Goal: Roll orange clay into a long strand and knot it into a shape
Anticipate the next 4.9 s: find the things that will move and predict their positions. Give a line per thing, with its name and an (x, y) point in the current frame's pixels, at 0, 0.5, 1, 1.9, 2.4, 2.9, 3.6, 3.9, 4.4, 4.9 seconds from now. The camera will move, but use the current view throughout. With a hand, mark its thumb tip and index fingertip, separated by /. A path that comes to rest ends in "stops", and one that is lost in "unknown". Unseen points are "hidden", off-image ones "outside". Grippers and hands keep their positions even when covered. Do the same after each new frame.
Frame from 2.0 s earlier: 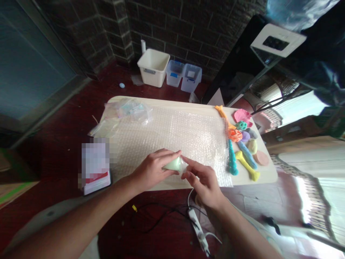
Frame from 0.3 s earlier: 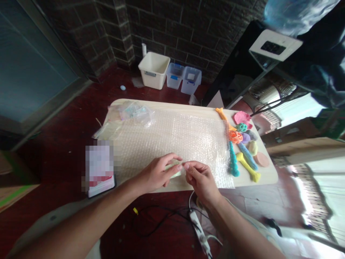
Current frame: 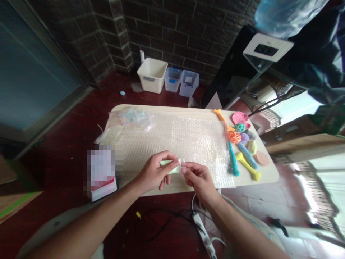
light green clay in a small clear bag: (172, 167) (173, 170) (172, 170) (169, 170) (170, 170) (168, 170) (171, 176) (171, 181) (172, 181) (167, 178)
left hand: (181, 163)/(178, 164) (184, 174)/(181, 167) (181, 167)/(179, 167) (176, 161)/(172, 166) (175, 161)/(170, 166) (180, 168)/(180, 169) (175, 165)/(171, 175) (175, 170)/(172, 178) (175, 171)/(172, 172) (170, 166)/(168, 168)
right hand: (182, 170)/(179, 167) (185, 169)/(185, 174) (188, 168)/(186, 173) (185, 178)/(179, 164) (181, 178)/(176, 163) (181, 170)/(179, 171) (182, 176)/(175, 170) (182, 177)/(176, 174) (182, 177)/(177, 176) (179, 184)/(173, 176)

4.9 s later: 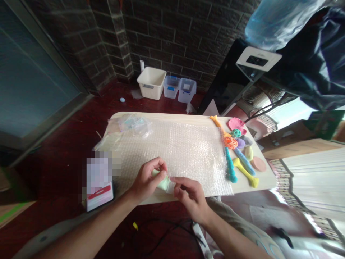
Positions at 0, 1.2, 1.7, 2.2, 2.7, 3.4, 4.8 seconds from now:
light green clay in a small clear bag: (164, 184) (167, 175) (170, 172) (172, 169) (170, 168) (168, 172) (171, 176)
left hand: (167, 172)/(165, 174) (166, 167)/(166, 170) (179, 175)/(177, 170) (175, 168)/(174, 164) (174, 167)/(171, 164) (176, 172)/(172, 171) (179, 185)/(179, 171)
right hand: (176, 190)/(170, 181) (176, 184)/(174, 178) (184, 172)/(185, 176) (186, 169)/(186, 167) (177, 177)/(180, 184) (178, 188)/(174, 167) (178, 191)/(174, 171)

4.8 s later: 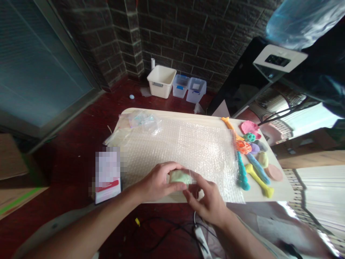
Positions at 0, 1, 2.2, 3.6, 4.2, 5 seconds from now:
light green clay in a small clear bag: (181, 177) (178, 185) (181, 180) (182, 182) (179, 182) (178, 179)
left hand: (189, 187)/(189, 173) (188, 196)/(188, 183) (188, 185)/(189, 176) (192, 187)/(188, 186) (191, 189)/(186, 184) (183, 166)/(181, 181)
right hand: (187, 193)/(184, 172) (183, 207)/(177, 180) (196, 177)/(195, 184) (197, 179)/(200, 189) (193, 181)/(191, 175) (200, 180)/(194, 179)

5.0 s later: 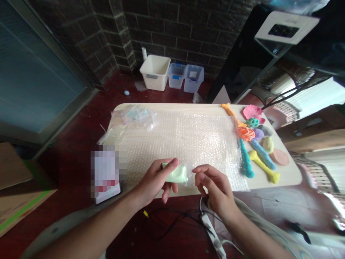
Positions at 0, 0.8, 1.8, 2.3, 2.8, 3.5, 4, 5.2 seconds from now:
light green clay in a small clear bag: (176, 173) (175, 173) (181, 179) (182, 180) (182, 179) (181, 180) stops
left hand: (180, 160)/(180, 175) (181, 165)/(179, 176) (179, 162)/(179, 177) (177, 167)/(179, 178) (181, 167)/(182, 172) (192, 190)/(188, 178) (189, 195)/(185, 181) (192, 186)/(193, 179)
right hand: (199, 173)/(194, 172) (194, 179)/(191, 175) (190, 181)/(188, 185) (191, 180)/(192, 190) (185, 187)/(187, 189) (194, 196)/(186, 172) (189, 202)/(179, 176) (189, 181)/(186, 181)

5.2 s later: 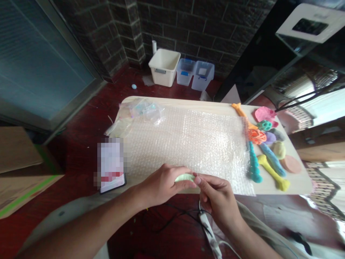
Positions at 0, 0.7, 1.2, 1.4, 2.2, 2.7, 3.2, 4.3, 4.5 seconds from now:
light green clay in a small clear bag: (184, 178) (187, 177) (188, 180) (189, 180) (189, 175) (189, 175) (189, 177) (193, 182) (193, 181)
left hand: (198, 185)/(198, 178) (197, 178)/(196, 178) (195, 172)/(193, 177) (194, 170)/(193, 177) (193, 171)/(194, 164) (196, 180)/(191, 173) (195, 184)/(194, 175) (198, 191)/(195, 183) (197, 188)/(195, 180)
right hand: (195, 180)/(191, 179) (195, 187)/(194, 177) (199, 175)/(198, 181) (202, 173)/(202, 183) (193, 181)/(190, 177) (201, 178)/(198, 178) (205, 183)/(201, 183) (205, 189)/(202, 192) (206, 188)/(203, 191)

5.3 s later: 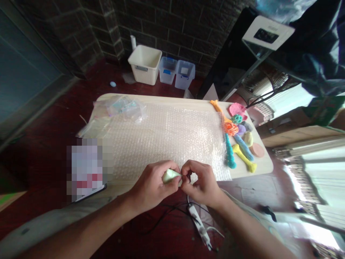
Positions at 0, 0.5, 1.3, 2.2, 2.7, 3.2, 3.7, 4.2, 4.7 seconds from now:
light green clay in a small clear bag: (171, 176) (168, 175) (171, 170) (174, 172) (178, 177) (180, 174) (178, 175) (178, 179) (176, 178)
left hand: (182, 177)/(179, 179) (177, 171)/(175, 172) (176, 171)/(177, 167) (178, 169)/(178, 172) (175, 166)/(173, 168) (172, 165)/(173, 169) (168, 165)/(174, 165) (167, 167)/(169, 172) (169, 165)/(170, 167)
right hand: (184, 181)/(184, 181) (181, 177)/(180, 178) (185, 172)/(184, 178) (184, 170)/(186, 177) (189, 175)/(188, 180) (191, 171)/(191, 176) (188, 175)/(187, 179) (189, 175)/(188, 179) (188, 170)/(189, 176)

